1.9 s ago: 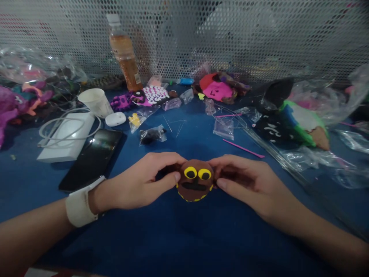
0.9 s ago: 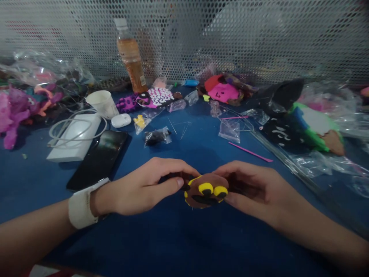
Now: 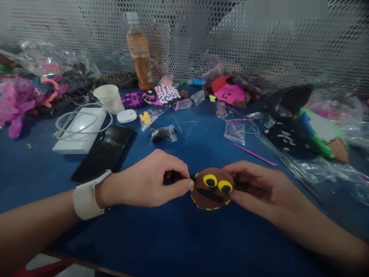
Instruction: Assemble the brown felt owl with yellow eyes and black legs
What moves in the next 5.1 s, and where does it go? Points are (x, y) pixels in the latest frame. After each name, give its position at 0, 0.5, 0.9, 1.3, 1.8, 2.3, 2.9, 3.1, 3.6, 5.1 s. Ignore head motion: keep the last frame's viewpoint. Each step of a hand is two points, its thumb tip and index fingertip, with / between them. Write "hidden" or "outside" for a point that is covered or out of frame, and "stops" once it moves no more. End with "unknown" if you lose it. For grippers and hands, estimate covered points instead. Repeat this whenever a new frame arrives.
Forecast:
brown clay owl with yellow eyes: (211, 189) (211, 188) (212, 189) (211, 190) (210, 189) (210, 188) (210, 188) (213, 191) (217, 188) (222, 201)
small plastic bag of black clay: (163, 135) (163, 135) (163, 135) (163, 135) (163, 135) (163, 135) (163, 135) (163, 135) (163, 135) (213, 180)
left hand: (193, 183)/(186, 192) (196, 183)/(193, 184) (200, 190)/(210, 171) (203, 192)/(206, 181) (202, 188)/(206, 179) (202, 188)/(206, 178) (201, 185)/(203, 172) (204, 183)/(204, 172) (201, 178)/(209, 169) (193, 181)/(223, 164)
right hand: (226, 192)/(216, 178) (226, 192)/(216, 178) (230, 199)/(216, 173) (232, 202)/(223, 180) (232, 194)/(223, 178) (229, 200)/(228, 184) (229, 189)/(228, 185) (228, 188)/(225, 179) (230, 185)/(216, 170) (225, 185)/(217, 172)

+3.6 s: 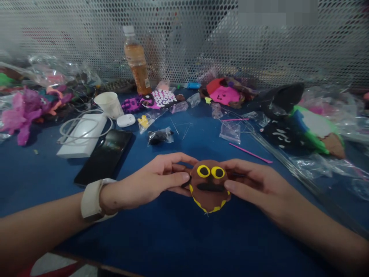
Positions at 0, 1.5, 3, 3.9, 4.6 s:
brown clay owl with yellow eyes: (209, 185) (214, 194) stops
small plastic bag of black clay: (160, 137) (202, 175) (170, 136) (151, 135) (151, 135)
black clay leg: hidden hidden (272, 110) (204, 174) (312, 99)
left hand: (194, 177)/(203, 168) (185, 179)/(210, 161) (163, 139)/(171, 131) (198, 180)/(203, 168) (175, 150)/(184, 147)
right hand: (222, 182)/(210, 169) (215, 181)/(207, 169) (268, 116)/(270, 106) (205, 170)/(201, 187) (306, 92)/(305, 98)

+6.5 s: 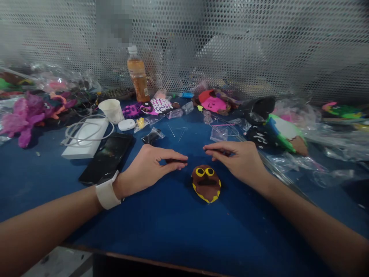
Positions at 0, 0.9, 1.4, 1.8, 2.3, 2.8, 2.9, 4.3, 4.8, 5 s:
black clay leg: hidden hidden (213, 156) (208, 156) (205, 155) hidden hidden (223, 199) (221, 201) (221, 201)
black clay leg: (173, 162) hidden hidden hidden hidden hidden hidden (193, 202) stops
left hand: (185, 163)/(189, 160) (181, 152)/(190, 152) (185, 152)/(183, 171) (183, 152)/(191, 150) (183, 149)/(191, 148) (191, 167)/(196, 168) (191, 169)/(196, 169) (194, 206)/(200, 203) stops
right hand: (208, 151)/(204, 150) (208, 155)/(201, 153) (206, 158)/(203, 155) (207, 158)/(199, 151) (206, 157)/(202, 153) (207, 162)/(209, 155) (208, 160)/(208, 152) (222, 200)/(223, 197) (222, 202)/(219, 199) (223, 205)/(218, 196)

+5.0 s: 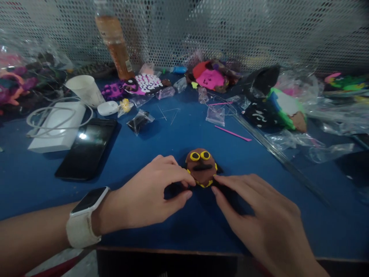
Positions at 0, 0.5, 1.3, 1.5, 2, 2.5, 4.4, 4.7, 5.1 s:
black clay leg: (186, 189) (185, 187) (188, 185) (189, 190) (193, 186) (192, 189) (192, 178) (191, 179) (193, 187)
left hand: (188, 191)/(195, 189) (188, 191)/(194, 189) (193, 187)/(191, 188) (194, 187)/(192, 190) (200, 186)/(195, 189) (184, 181)/(198, 183) (179, 183)/(199, 184) (183, 181)/(199, 185) (177, 168)/(189, 166)
right hand: (219, 189)/(214, 181) (226, 200)/(223, 182) (231, 125)/(229, 117) (221, 131)/(220, 123) (220, 138)/(218, 126) (221, 140)/(218, 136) (223, 179)/(223, 188) unknown

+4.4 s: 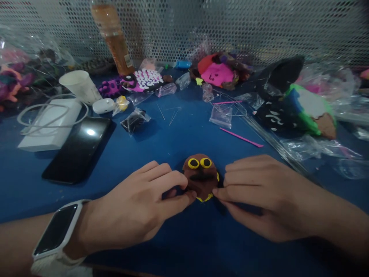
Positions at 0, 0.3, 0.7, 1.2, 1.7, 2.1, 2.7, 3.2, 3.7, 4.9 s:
brown clay owl with yellow eyes: (201, 177) (201, 177) (201, 177) (203, 182) (232, 131) (243, 124) (231, 136) (222, 140) (220, 153) (201, 196)
black clay leg: (220, 202) (220, 202) (220, 202) (220, 209) (232, 159) (241, 154) (236, 168) (231, 172) (225, 186) (224, 223)
black clay leg: (187, 190) (186, 191) (188, 201) (186, 208) (204, 149) (213, 144) (209, 154) hidden hidden (196, 228)
left hand: (172, 196)/(195, 198) (176, 193)/(195, 199) (170, 177)/(185, 175) (168, 171)/(185, 170) (170, 173)/(185, 156) (190, 162)/(189, 141) (212, 156)/(214, 162) (211, 157)/(209, 155) (214, 158)/(205, 161) (189, 134)/(198, 144)

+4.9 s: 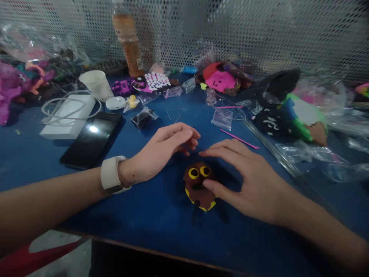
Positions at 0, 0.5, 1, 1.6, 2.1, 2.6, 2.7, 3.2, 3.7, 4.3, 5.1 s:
brown clay owl with yellow eyes: (201, 186) (202, 187) (198, 178) stops
small plastic bag of black clay: (144, 118) (144, 118) (144, 118) (161, 126) (178, 133) (189, 140) (189, 142) hidden hidden (181, 137) (196, 152)
black clay leg: (220, 210) (221, 211) (208, 203) stops
black clay leg: (195, 212) (195, 212) (181, 194) stops
small lump of black clay: hidden hidden hidden hidden hidden hidden hidden hidden (221, 115) (191, 141) (206, 154)
left hand: (193, 130)/(201, 140) (195, 179)/(197, 171) (196, 168)/(201, 163) (157, 124)/(171, 122) (184, 140)/(195, 107) (182, 146)/(201, 117) (181, 146)/(200, 117) (185, 137)/(201, 112) (177, 132)/(186, 103) (179, 137)/(198, 100) (186, 144)/(213, 112)
right hand: (206, 181)/(200, 160) (212, 174)/(203, 167) (211, 168)/(205, 164) (212, 163)/(205, 158) (216, 154)/(211, 146) (204, 145)/(197, 139) (198, 139)/(193, 140) (184, 144)/(187, 142) (222, 110)/(221, 116) (192, 135)/(190, 133) (187, 153)/(186, 156)

